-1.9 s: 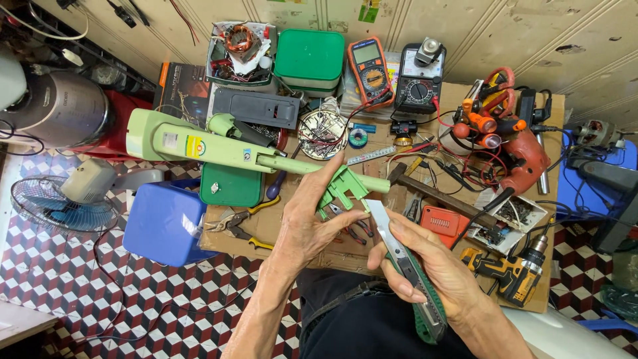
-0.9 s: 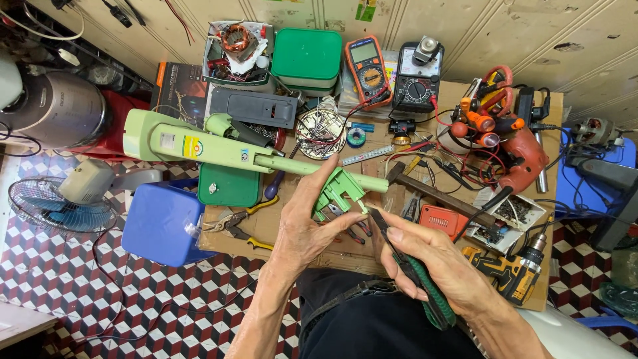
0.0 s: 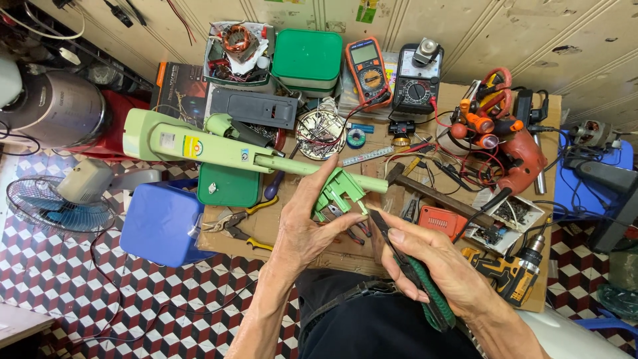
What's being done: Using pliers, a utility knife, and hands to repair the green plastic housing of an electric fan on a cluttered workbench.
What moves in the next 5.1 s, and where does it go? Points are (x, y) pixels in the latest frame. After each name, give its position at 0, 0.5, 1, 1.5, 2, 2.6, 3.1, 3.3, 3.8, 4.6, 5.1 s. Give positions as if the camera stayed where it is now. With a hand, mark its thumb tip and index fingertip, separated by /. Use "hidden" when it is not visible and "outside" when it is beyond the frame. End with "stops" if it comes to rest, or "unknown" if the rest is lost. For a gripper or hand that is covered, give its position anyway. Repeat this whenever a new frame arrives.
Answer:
small green plastic fan part: (339, 193) (339, 195) (338, 196) (342, 197) (373, 211) (423, 251) (446, 310) (469, 332) (463, 356) outside (427, 319)
green utility knife: (414, 271) (414, 272) (414, 273) (417, 277) (433, 298) outside outside outside outside outside outside
left hand: (361, 218)/(332, 154) (360, 221)/(333, 155) (360, 220)/(333, 156) (364, 223)/(337, 158) (389, 242)/(372, 171) (422, 280)/(444, 216) (447, 330)/(471, 289) (472, 348)/(490, 328) (470, 337)/(477, 325) (462, 301)/(456, 308) (403, 314)/(421, 269)
right hand: (397, 231)/(373, 212) (397, 232)/(373, 213) (397, 232)/(371, 212) (402, 234)/(375, 215) (426, 253)/(397, 230) (463, 312)/(426, 280) outside/(457, 333) outside/(474, 355) outside/(480, 339) outside/(462, 358) (462, 338)/(449, 326)

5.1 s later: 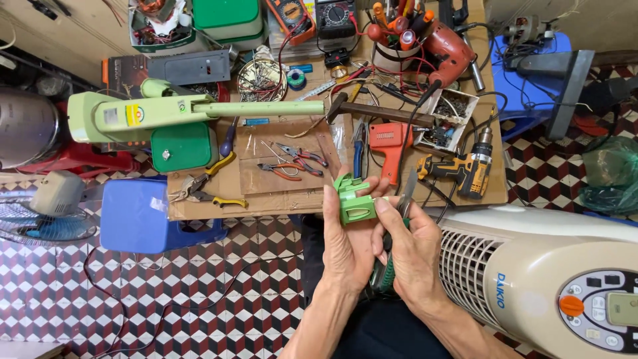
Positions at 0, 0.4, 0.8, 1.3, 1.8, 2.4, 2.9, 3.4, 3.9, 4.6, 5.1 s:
small green plastic fan part: (354, 200) (368, 183) (361, 170) (350, 170) (344, 177) (342, 185) (344, 185) (347, 182) (351, 182) (347, 185) (345, 189)
green utility knife: (393, 239) (406, 230) (404, 230) (414, 262) (402, 271) (401, 273) (400, 272) (400, 266) (402, 263) (400, 265) (397, 262)
left hand: (323, 191)/(347, 165) (361, 196)/(389, 188) (367, 193)/(375, 180) (337, 188)/(355, 195) (339, 198)/(355, 199) (340, 205)/(355, 204) (343, 203)/(356, 200) (348, 198)/(360, 192) (344, 194)/(368, 197) (346, 196)/(373, 200) (352, 200)/(362, 195)
right hand: (384, 206)/(377, 203) (395, 201)/(387, 196) (388, 208)/(380, 208) (404, 230)/(391, 200) (389, 238)/(375, 211) (391, 242)/(378, 214) (392, 241)/(377, 213) (386, 233)/(376, 207) (392, 227)/(378, 204) (391, 229)/(375, 201) (383, 224)/(375, 202)

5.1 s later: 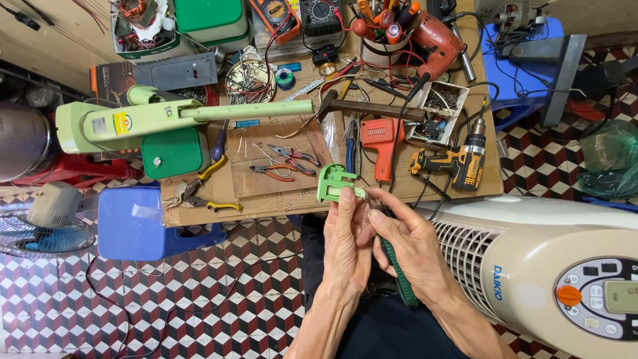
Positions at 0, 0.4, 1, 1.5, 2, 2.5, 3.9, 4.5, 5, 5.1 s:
small green plastic fan part: (336, 183) (337, 185) (347, 180) (346, 173) (348, 172) (348, 170) (344, 182) (346, 177) stops
green utility knife: (392, 254) (376, 213) (405, 256) (409, 265) (412, 263) (411, 262) (383, 220) (414, 262) (419, 268) (420, 269)
right hand: (376, 217)/(367, 195) (370, 221)/(369, 193) (397, 216)/(377, 198) (396, 231)/(374, 205) (398, 229)/(375, 203) (397, 227)/(375, 201) (378, 234)/(376, 201) (393, 229)/(374, 208) (390, 236)/(371, 212) (391, 237)/(372, 212)

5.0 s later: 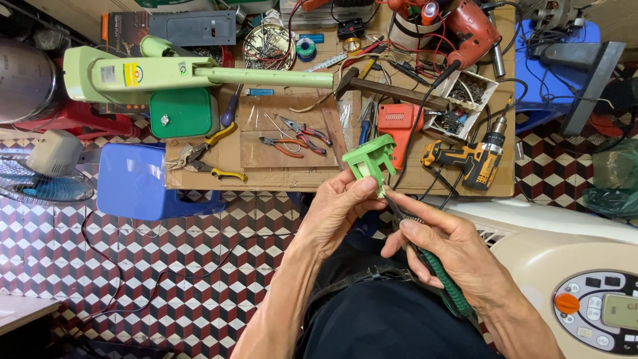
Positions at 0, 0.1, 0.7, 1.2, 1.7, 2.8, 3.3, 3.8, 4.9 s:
green utility knife: (432, 259) (432, 260) (432, 262) (432, 263) (431, 260) (400, 221) (410, 221) (420, 251) (419, 251)
left hand: (370, 179)/(380, 173) (369, 180)/(379, 172) (372, 181)/(382, 173) (371, 182)/(383, 172) (373, 185)/(380, 171) (369, 184)/(373, 167) (363, 177)/(373, 172) (355, 172)/(371, 174) (368, 177)/(370, 158)
right hand: (406, 223)/(388, 197) (408, 224)/(389, 197) (412, 224)/(392, 199) (410, 226)/(389, 199) (408, 223)/(392, 200) (390, 226)/(388, 193) (395, 222)/(395, 187) (404, 211)/(387, 185) (396, 218)/(386, 189)

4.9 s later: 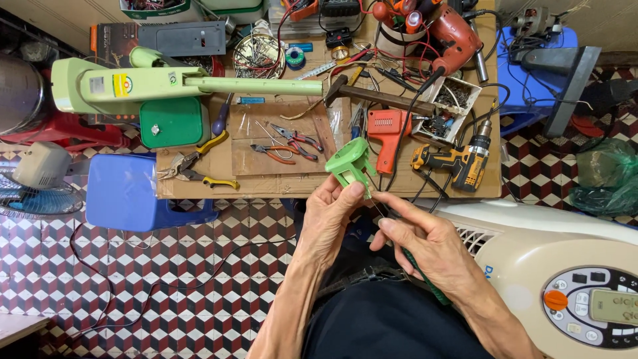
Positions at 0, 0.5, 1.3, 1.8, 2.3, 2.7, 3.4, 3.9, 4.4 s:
green utility knife: (411, 258) (397, 231) (409, 262) (395, 259) (403, 257) (407, 255) (407, 257) (408, 256) (380, 207)
left hand: (358, 186)/(361, 167) (354, 186)/(357, 172) (350, 184)/(359, 176) (346, 180)/(352, 171) (347, 180)/(355, 176) (341, 178)/(359, 183) (342, 180)/(358, 185) (343, 180)/(355, 179) (346, 180)/(354, 174)
right hand: (387, 226)/(377, 198) (375, 229)/(376, 193) (388, 227)/(375, 199) (374, 225)/(372, 192) (385, 219)/(376, 190) (391, 219)/(375, 190) (391, 220)/(375, 191) (389, 221)/(374, 192) (374, 223)/(374, 186)

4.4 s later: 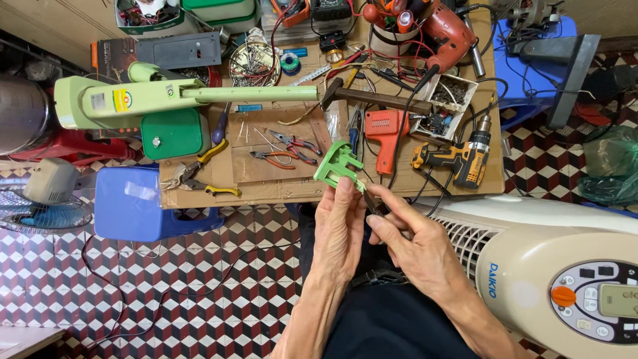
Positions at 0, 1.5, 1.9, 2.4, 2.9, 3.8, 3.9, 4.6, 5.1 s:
small green plastic fan part: (339, 165) (343, 198) (364, 207) (364, 193) (365, 193) (347, 203) (347, 203) (324, 215) (344, 211)
green utility knife: (379, 208) (410, 192) (408, 198) (420, 203) (419, 204) (415, 234) (416, 234) (402, 257) (406, 240)
left hand: (342, 182)/(351, 176) (355, 213)/(337, 172) (366, 213)/(366, 196) (368, 210)/(368, 195) (370, 209)/(371, 193) (367, 227)/(363, 210) (366, 227)/(363, 210) (330, 209)/(329, 206) (352, 204)/(354, 199)
right hand: (373, 225)/(372, 188) (377, 203)/(373, 194) (374, 203)/(379, 193) (383, 207)/(381, 197) (386, 206)/(386, 191) (403, 245)/(380, 207) (406, 245)/(383, 209) (402, 240)/(383, 252) (409, 230)/(391, 240)

